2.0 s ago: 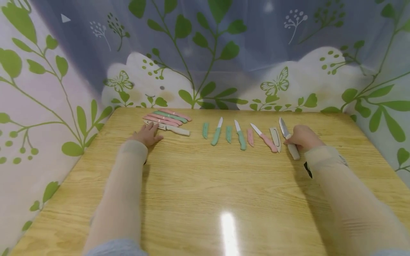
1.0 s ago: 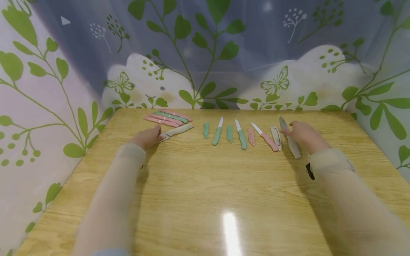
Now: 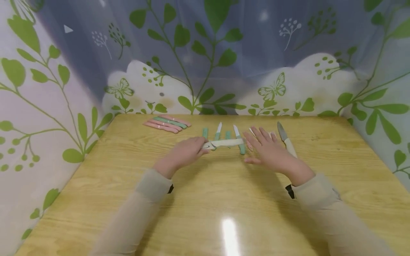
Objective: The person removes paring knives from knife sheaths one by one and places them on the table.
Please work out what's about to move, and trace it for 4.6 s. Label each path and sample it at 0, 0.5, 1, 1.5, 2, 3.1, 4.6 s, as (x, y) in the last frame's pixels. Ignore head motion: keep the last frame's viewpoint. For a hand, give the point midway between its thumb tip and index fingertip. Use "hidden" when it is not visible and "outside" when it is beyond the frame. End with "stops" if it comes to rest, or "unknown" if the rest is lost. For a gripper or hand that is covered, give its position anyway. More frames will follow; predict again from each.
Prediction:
cream-handled knife with gray blade: (219, 144) (240, 154) (242, 157) (244, 159) stops
cream knife sheath: (207, 146) (229, 155) (232, 158) stops
left hand: (208, 147) (229, 156) (233, 157) (234, 158) stops
right hand: (243, 145) (238, 155) (238, 158) (240, 159) stops

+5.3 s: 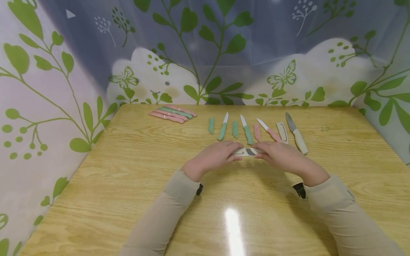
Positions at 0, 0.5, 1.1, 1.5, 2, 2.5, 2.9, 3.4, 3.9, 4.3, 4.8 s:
cream-handled knife with gray blade: (254, 151) (254, 151) (255, 151) (256, 150) (257, 150) (259, 149) (260, 149) (261, 149) (263, 148) (270, 143) (240, 150)
cream knife sheath: (240, 151) (239, 151) (238, 151) (238, 151) (237, 150) (235, 149) (234, 148) (233, 148) (231, 147) (222, 142) (196, 143)
left hand: (240, 151) (240, 151) (239, 150) (238, 150) (237, 149) (236, 149) (235, 148) (234, 148) (232, 147) (223, 143) (197, 146)
right hand: (251, 152) (252, 150) (254, 151) (254, 151) (256, 151) (257, 150) (258, 149) (259, 149) (261, 148) (267, 147) unknown

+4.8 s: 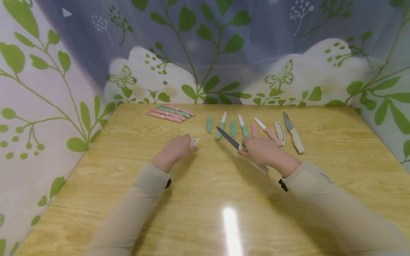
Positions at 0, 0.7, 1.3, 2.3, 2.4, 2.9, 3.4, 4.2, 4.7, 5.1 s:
cream-handled knife with gray blade: (238, 149) (199, 158) (196, 159) (200, 159) stops
cream knife sheath: (193, 142) (177, 155) (180, 159) (183, 156) stops
pink paring knife with white blade: (168, 117) (168, 117) (168, 117) (168, 117) (168, 117) (168, 117) (163, 117) (155, 115) (149, 115) (170, 119)
pink knife sheath: (154, 114) (154, 114) (154, 114) (154, 114) (154, 114) (154, 114) (154, 112) (154, 110) (151, 108) (177, 114)
left hand: (195, 146) (183, 149) (184, 149) (170, 114) (169, 113) (170, 110) (170, 118) (158, 119) (150, 122) unknown

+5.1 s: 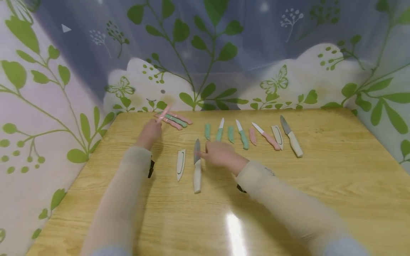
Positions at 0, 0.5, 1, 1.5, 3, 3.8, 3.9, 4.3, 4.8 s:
pink paring knife with white blade: (169, 129) (206, 136) (222, 149) (232, 155) stops
pink knife sheath: (176, 122) (218, 131) (230, 146) (240, 154) (242, 156) stops
right hand: (203, 155) (222, 136) (226, 147) (235, 153) (239, 156) stops

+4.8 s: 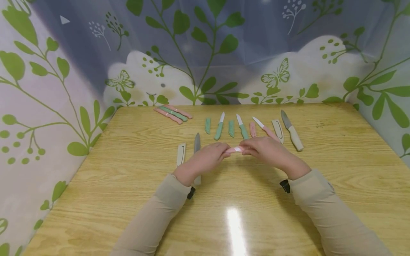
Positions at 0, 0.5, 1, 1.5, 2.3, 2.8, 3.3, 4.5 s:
pink knife sheath: (243, 149) (244, 148) (244, 148) (245, 148) (246, 147) (247, 146) (248, 146) (253, 142)
right hand: (240, 149) (241, 150) (242, 149) (243, 149) (243, 148) (245, 147) (245, 147) (250, 144)

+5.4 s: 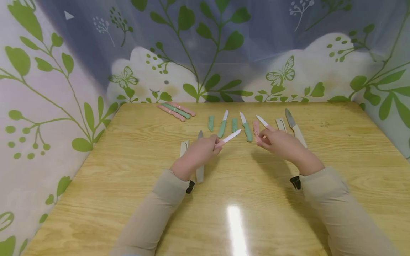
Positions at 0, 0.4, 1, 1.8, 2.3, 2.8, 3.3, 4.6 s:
pink paring knife with white blade: (222, 143) (221, 147) (216, 162) stops
pink knife sheath: (258, 139) (247, 148) (236, 163) (233, 163) stops
pink paring knife in pink sheath: (172, 113) (172, 113) (172, 113) (172, 113) (172, 113) (172, 113) (178, 114) (156, 111)
left hand: (219, 145) (218, 156) (216, 166) (213, 151) (185, 106) (178, 104) (180, 108) (160, 115)
right hand: (256, 141) (247, 151) (232, 158) (231, 159) stops

